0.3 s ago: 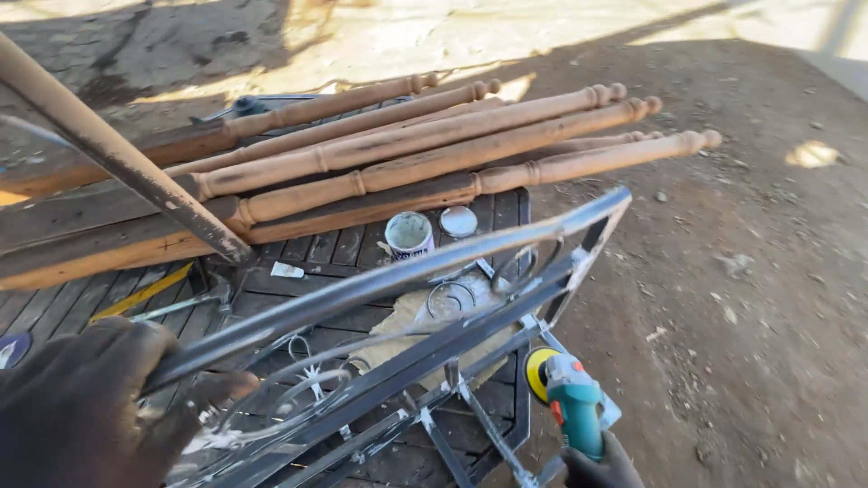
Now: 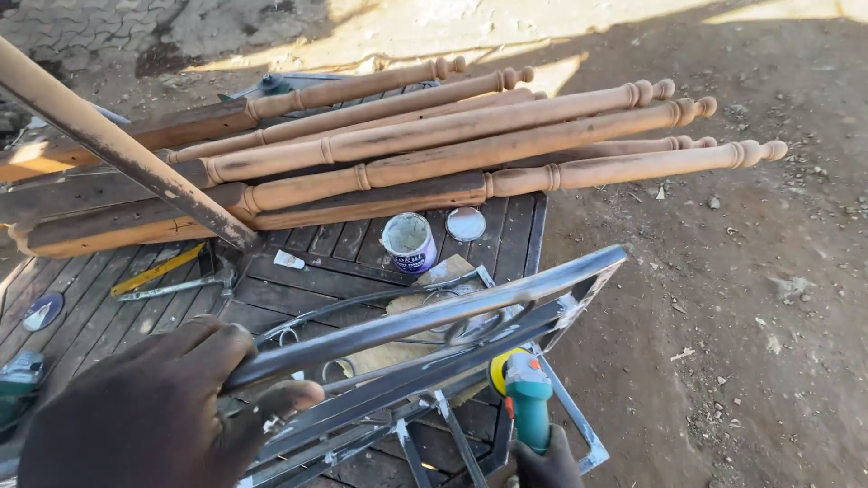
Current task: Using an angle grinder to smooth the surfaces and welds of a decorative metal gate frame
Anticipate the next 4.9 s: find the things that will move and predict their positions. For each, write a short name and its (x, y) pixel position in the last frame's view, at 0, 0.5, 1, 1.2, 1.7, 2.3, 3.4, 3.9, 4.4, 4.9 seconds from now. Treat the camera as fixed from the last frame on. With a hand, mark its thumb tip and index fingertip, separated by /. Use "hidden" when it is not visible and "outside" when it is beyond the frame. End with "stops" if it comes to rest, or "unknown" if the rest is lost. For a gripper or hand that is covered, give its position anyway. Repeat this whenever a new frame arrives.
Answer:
teal angle grinder with yellow disc: (526, 393) (523, 387) (521, 386) (522, 385) (522, 381) (526, 383) (533, 400) (491, 405) (469, 411) (473, 406)
decorative metal gate frame with scrollwork: (332, 413) (335, 425) (336, 432) (332, 431) (332, 444) (328, 457) (333, 456) outside outside outside
left hand: (311, 388)/(236, 392) (302, 408)/(216, 437) (311, 400)/(221, 438) (315, 398)/(242, 429) (331, 403)/(241, 436) (333, 415)/(251, 438) (329, 402)/(245, 409) (361, 379)/(250, 396) (365, 358)/(250, 391) (355, 345)/(243, 384)
right hand: (511, 441)/(533, 441) (506, 431)/(528, 434) (504, 422)/(521, 420) (504, 422)/(520, 419) (505, 422)/(519, 417) (507, 420)/(520, 420) (513, 441)/(530, 437) (489, 458)/(509, 437) (474, 465)/(490, 441) (480, 462)/(496, 434)

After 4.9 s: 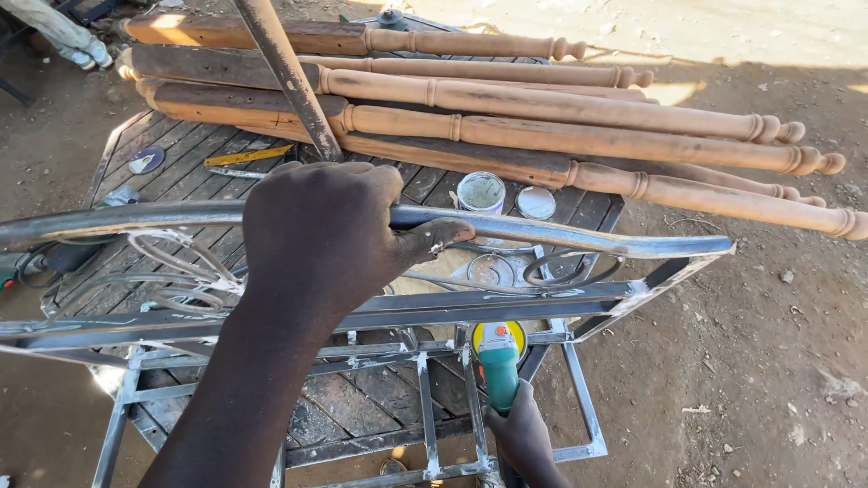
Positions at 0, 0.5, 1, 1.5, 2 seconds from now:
teal angle grinder with yellow disc: (498, 362) (492, 362) (496, 361) (526, 369) (514, 380)
decorative metal gate frame with scrollwork: (312, 321) (347, 318) (373, 311) (374, 300) (366, 278)
left hand: (464, 234)/(367, 232) (454, 238)/(361, 233) (437, 235)/(343, 224) (426, 228)/(345, 212) (441, 225)/(351, 215)
right hand: (489, 410)/(510, 394) (481, 409)/(503, 388) (491, 411)/(509, 386) (522, 406)/(519, 394) (531, 394)/(506, 412)

